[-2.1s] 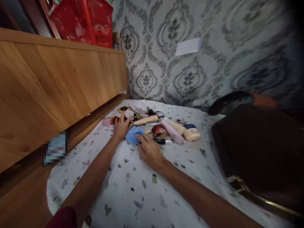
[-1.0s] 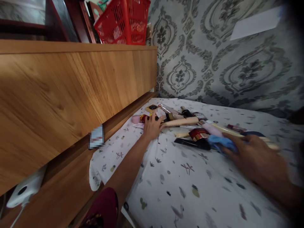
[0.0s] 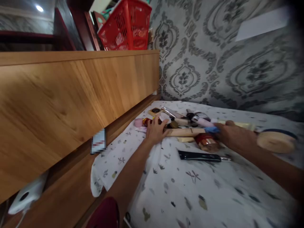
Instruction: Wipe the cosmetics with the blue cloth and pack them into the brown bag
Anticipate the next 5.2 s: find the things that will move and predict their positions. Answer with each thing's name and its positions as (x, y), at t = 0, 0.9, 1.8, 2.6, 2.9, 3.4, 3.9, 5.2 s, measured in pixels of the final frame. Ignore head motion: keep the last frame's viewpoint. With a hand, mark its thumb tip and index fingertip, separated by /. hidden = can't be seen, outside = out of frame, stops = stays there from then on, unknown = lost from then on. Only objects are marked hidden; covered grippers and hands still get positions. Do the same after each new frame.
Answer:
blue cloth: hidden (252, 141) (203, 137) (206, 142) (214, 138) (217, 138) (218, 138) (243, 145)

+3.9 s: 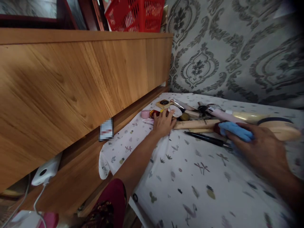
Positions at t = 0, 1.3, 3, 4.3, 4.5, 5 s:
blue cloth: (235, 132) (267, 139) (217, 139) (246, 152) (261, 161) (261, 165)
red-lidded cosmetic jar: (218, 129) (218, 129) (284, 137) (244, 167) (251, 175) (259, 174)
left hand: (175, 119)/(174, 111) (178, 117)/(175, 109) (213, 142)/(215, 139) (250, 161)/(252, 151) (269, 177)/(264, 166) (267, 178)/(277, 163)
right hand: (226, 131)/(232, 126) (275, 128)/(260, 126) (297, 137)/(287, 128) (229, 171)/(235, 154) (236, 173)/(242, 167) (240, 173)/(250, 165)

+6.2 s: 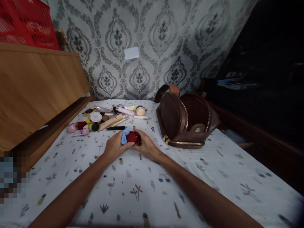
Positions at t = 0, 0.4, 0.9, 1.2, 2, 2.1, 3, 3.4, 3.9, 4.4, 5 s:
blue cloth: (125, 136) (126, 138) (126, 139) (126, 138) (128, 139) (128, 139) (126, 137) (125, 134) (121, 133) (125, 133) (133, 139)
red-lidded cosmetic jar: (133, 137) (134, 140) (135, 140) (135, 138) (136, 139) (135, 141) (136, 138) (133, 136) (135, 137) (136, 136) (138, 141)
left hand: (132, 141)/(126, 133) (133, 144)/(128, 137) (132, 144)/(126, 139) (129, 141)/(129, 136) (135, 153)/(131, 130) (136, 151)/(131, 130) (132, 143)/(128, 140) (133, 142)/(129, 131) (127, 136)/(126, 133) (131, 139)/(130, 132) (137, 148)/(138, 133)
right hand: (131, 146)/(132, 128) (130, 149)/(130, 130) (131, 148)/(131, 131) (132, 147)/(133, 129) (132, 140)/(136, 131) (132, 141)/(134, 135) (132, 143)/(134, 133) (135, 136)/(136, 134) (131, 144)/(135, 132) (134, 143)/(137, 128) (140, 130)/(137, 130)

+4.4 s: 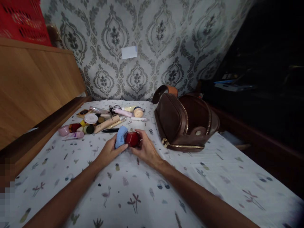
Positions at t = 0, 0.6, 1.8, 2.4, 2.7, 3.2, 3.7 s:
blue cloth: (121, 136) (130, 142) (131, 139) (127, 138) (127, 139) (118, 137) (118, 139)
cream jar with navy lid: (138, 112) (138, 112) (137, 113) (132, 119) (134, 121) stops
left hand: (128, 143)/(127, 135) (134, 152)/(136, 136) (125, 148)/(134, 135) (130, 144)/(130, 132) (131, 144)/(130, 137) (122, 134)/(125, 133) (123, 135)/(124, 140)
right hand: (131, 147)/(134, 131) (138, 132)/(135, 132) (134, 112)/(138, 112) (131, 123)/(135, 114) (137, 139)/(129, 130) (125, 148)/(132, 127) (126, 144)/(128, 133)

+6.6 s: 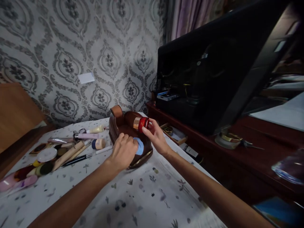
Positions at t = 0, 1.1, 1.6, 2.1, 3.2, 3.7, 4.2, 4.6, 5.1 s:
blue cloth: (139, 146) (119, 160) (120, 161) (120, 160) (96, 147) (98, 150) (98, 151) (86, 157) (74, 157)
red-lidded cosmetic jar: (141, 124) (115, 125) hidden hidden (118, 135) (118, 135) hidden hidden hidden
brown leather bag: (131, 136) (119, 144) (117, 143) (115, 143) (125, 147) (123, 146) stops
left hand: (131, 144)/(134, 147) (114, 152)/(113, 162) (116, 154)/(116, 162) (117, 156)/(118, 162) (89, 150)/(96, 146) (97, 148)/(103, 144) (94, 154)/(100, 151) (85, 154)/(88, 155) (64, 162)/(70, 157)
right hand: (142, 127)/(143, 120) (113, 133)/(116, 125) unknown

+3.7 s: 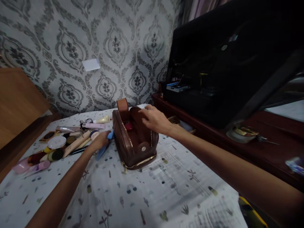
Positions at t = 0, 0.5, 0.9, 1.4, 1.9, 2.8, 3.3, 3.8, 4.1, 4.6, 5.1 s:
blue cloth: (107, 139) (107, 140) (96, 146) (84, 146) (103, 137) (116, 122) (99, 129) (74, 127) (39, 123) (70, 135) (63, 164)
left hand: (106, 138)/(111, 134) (104, 144)/(108, 140) (95, 143)/(98, 144) (75, 149)/(80, 145) (98, 143)/(103, 134) (113, 123)/(118, 120) (93, 131)/(96, 130) (67, 127)/(70, 127) (31, 129)/(34, 125) (60, 144)/(66, 134) (57, 165)/(64, 156)

